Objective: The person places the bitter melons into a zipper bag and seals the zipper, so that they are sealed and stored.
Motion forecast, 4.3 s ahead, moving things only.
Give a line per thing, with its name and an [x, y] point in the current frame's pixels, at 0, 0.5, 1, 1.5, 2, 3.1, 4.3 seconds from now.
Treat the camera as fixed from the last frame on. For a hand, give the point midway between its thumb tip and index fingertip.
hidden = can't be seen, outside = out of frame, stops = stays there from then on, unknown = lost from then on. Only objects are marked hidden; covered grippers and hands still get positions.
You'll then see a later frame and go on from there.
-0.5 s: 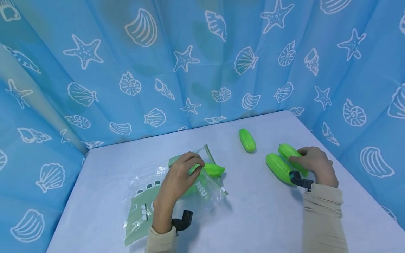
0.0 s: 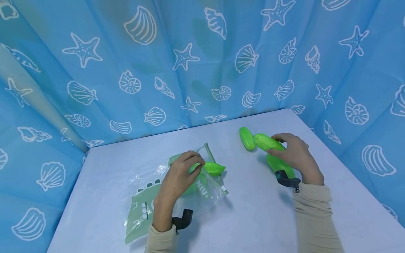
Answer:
green bitter melon: [270, 145] [248, 155] [238, 165] [236, 165] [232, 165] [216, 171] [204, 168]
right hand: [270, 144] [250, 154] [241, 162] [238, 164] [234, 164] [216, 171] [212, 165]

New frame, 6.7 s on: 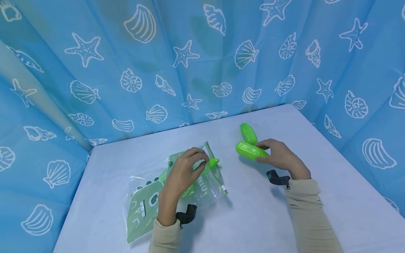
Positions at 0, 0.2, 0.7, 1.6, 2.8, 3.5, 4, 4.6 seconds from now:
green bitter melon: [252, 152] [246, 154] [235, 159] [223, 166] [207, 163] [199, 164] stops
right hand: [258, 152] [250, 154] [241, 158] [228, 166] [212, 163] [212, 157] [244, 125] [251, 132]

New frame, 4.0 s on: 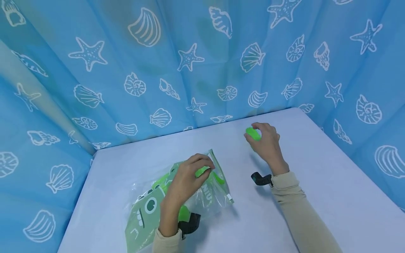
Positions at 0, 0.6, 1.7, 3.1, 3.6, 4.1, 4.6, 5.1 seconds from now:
green bitter melon: [254, 136] [255, 138] [252, 133] [235, 162] [230, 170] [227, 173] [223, 176] [218, 177]
right hand: [250, 130] [257, 136] [260, 135] [243, 159] [238, 166] [230, 171] [223, 174] [218, 175]

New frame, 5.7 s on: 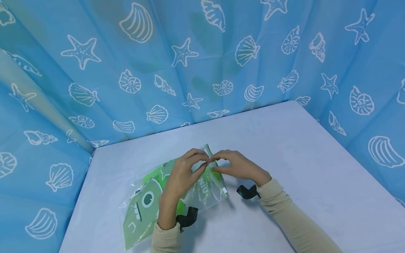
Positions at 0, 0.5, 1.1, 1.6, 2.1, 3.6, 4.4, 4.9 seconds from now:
clear zipper bag with green monster print: [173, 195] [177, 195] [193, 188] [196, 179] [212, 165] [198, 156] [197, 161] [197, 161]
green bitter melon: [214, 172] [214, 173] [220, 184] [210, 191] [207, 177] [182, 171] stops
left hand: [211, 162] [209, 160] [200, 164] [175, 159] [173, 169] [148, 151] stops
right hand: [214, 164] [223, 147] [227, 146] [232, 141] [257, 123] [218, 123] [151, 149] [161, 146]

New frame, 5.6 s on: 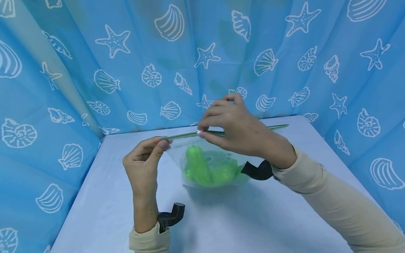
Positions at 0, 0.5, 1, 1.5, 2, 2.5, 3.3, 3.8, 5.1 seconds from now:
right hand: [203, 135] [215, 134] [224, 133] [233, 133] [242, 132] [248, 133] [262, 133] [270, 132] [266, 160]

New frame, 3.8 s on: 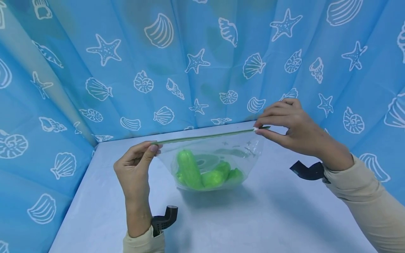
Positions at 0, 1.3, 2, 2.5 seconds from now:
clear zipper bag with green monster print: [208, 159] [207, 162] [205, 169] hidden
left hand: [160, 143] [158, 146] [153, 151] unknown
right hand: [258, 132] [258, 160] [234, 171] unknown

